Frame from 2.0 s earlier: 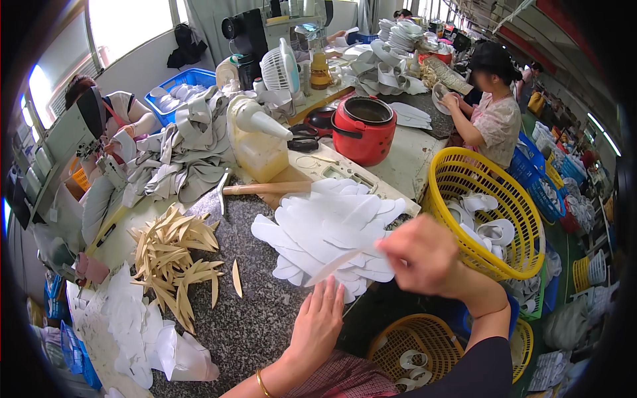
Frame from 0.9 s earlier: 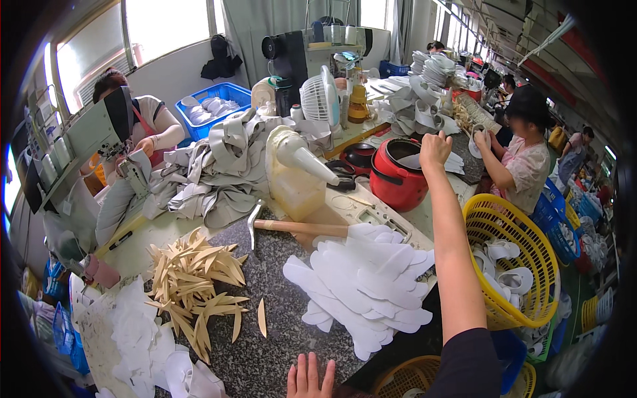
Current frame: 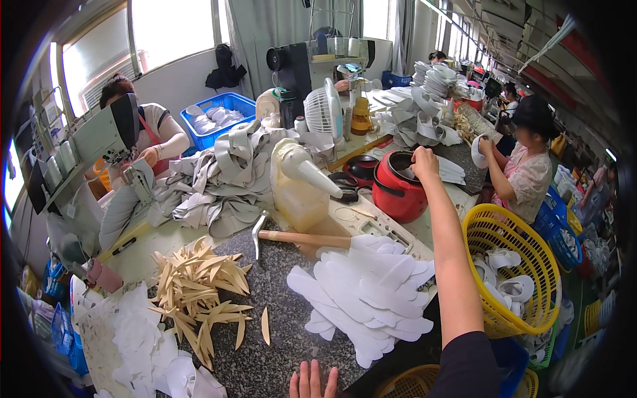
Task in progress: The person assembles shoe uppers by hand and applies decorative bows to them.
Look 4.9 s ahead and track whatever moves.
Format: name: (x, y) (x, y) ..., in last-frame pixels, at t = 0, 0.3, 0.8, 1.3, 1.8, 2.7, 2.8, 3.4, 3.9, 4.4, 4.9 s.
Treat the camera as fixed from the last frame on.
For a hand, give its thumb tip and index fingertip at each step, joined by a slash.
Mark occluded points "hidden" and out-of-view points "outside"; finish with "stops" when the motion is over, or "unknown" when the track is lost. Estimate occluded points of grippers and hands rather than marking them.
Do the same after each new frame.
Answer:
white rounded stiffener strip: (406, 172) (409, 173) (414, 175) (421, 178) (438, 182) outside outside outside (336, 378) (330, 391) (339, 394)
left hand: (343, 395)/(332, 368) (342, 393)/(332, 368) (345, 395)/(333, 367) (334, 394)/(330, 363) (341, 394)/(333, 364) outside/(386, 363) outside/(382, 372) outside/(328, 382) outside outside (195, 391)/(197, 384)
right hand: (414, 162)/(414, 159) (412, 174)/(416, 164) (416, 174)/(423, 163) (435, 174)/(432, 170) (455, 183)/(458, 182) outside outside outside (345, 396)/(336, 390) outside outside

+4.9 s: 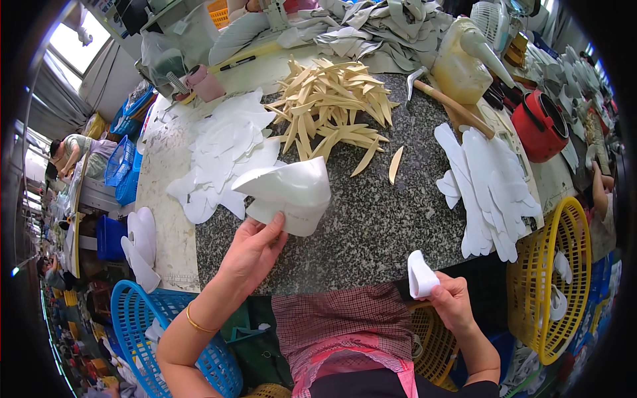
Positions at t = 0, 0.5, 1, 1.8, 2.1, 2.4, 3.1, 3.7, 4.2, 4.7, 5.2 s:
white rounded stiffener strip: (421, 275) (402, 267) hidden hidden hidden hidden hidden hidden (325, 254) (323, 256) (319, 263)
white shoe upper with sparkly bow: (289, 194) (314, 249) (323, 270) (312, 274) (306, 283) (307, 270) (311, 268) (313, 264) (309, 244) (311, 258) (304, 281)
left hand: (275, 210)/(278, 206) (284, 270)/(301, 255) (285, 266)/(293, 259) (289, 274)/(301, 264) (285, 279)/(293, 263) (287, 280)/(293, 258) (290, 283)/(297, 259) (285, 286)/(295, 262) (287, 276)/(298, 256) (293, 277)/(295, 250) (295, 289)/(296, 260)
right hand: (432, 288)/(418, 292) (389, 276)/(386, 270) (357, 280)/(346, 264) (347, 286)/(343, 266) (333, 301)/(343, 266) (337, 305)/(347, 260) (343, 296)/(341, 265) (348, 294)/(340, 265) (338, 275)/(341, 264) (330, 276)/(331, 266) (335, 285)/(332, 281)

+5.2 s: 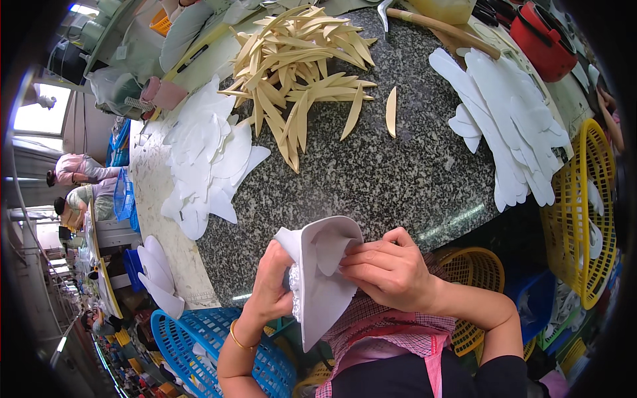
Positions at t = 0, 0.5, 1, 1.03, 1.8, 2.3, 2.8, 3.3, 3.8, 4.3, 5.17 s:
white rounded stiffener strip: (330, 253) (332, 263) hidden hidden hidden hidden hidden (348, 224) (349, 217) hidden hidden
white shoe upper with sparkly bow: (320, 274) (321, 280) (321, 291) (321, 291) (323, 263) (336, 237) (335, 223) (329, 219) (332, 208) (335, 211) (356, 189)
left hand: (314, 283)/(307, 251) (311, 287)/(303, 277) (315, 294)/(313, 271) (315, 294)/(313, 271) (305, 274)/(308, 260) (322, 271)/(314, 254) (326, 260)/(314, 246) (320, 252)/(337, 237) (320, 246)/(343, 236) (319, 249)/(340, 243) (350, 227)/(347, 225)
right hand: (354, 274)/(349, 271) (358, 269)/(354, 266) (361, 284)/(363, 286) (361, 285)/(364, 287) (358, 257)/(347, 247) (357, 220)/(356, 209) (358, 231)/(351, 219) (363, 224)/(353, 210) (361, 214)/(355, 199) (383, 167)/(373, 157) (394, 199)/(373, 196)

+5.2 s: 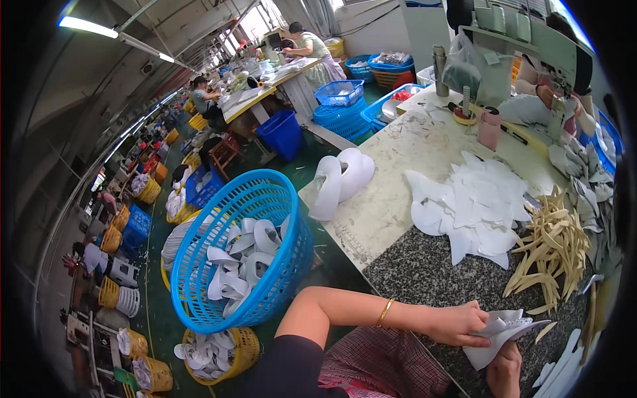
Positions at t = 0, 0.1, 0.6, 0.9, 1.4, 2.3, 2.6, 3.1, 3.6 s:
white shoe upper with sparkly bow: (497, 334) (497, 333) (497, 333) (496, 332) (495, 334) (499, 332) (500, 329) (494, 317) (481, 322)
left hand: (483, 346)/(475, 342) (485, 345)/(473, 341) (454, 361)/(477, 346) (460, 360)/(482, 344) (459, 363)/(480, 347) (464, 365)/(483, 347) (466, 358)/(483, 343) (476, 353)/(496, 326) (450, 367)/(486, 328)
right hand: (490, 359)/(490, 346) (494, 367)/(492, 360) (491, 358)/(491, 350) (488, 347)/(493, 329) (489, 340)/(496, 328) (495, 334)/(500, 324) (488, 354)/(492, 340) (488, 356)/(498, 343) (473, 366)/(481, 342)

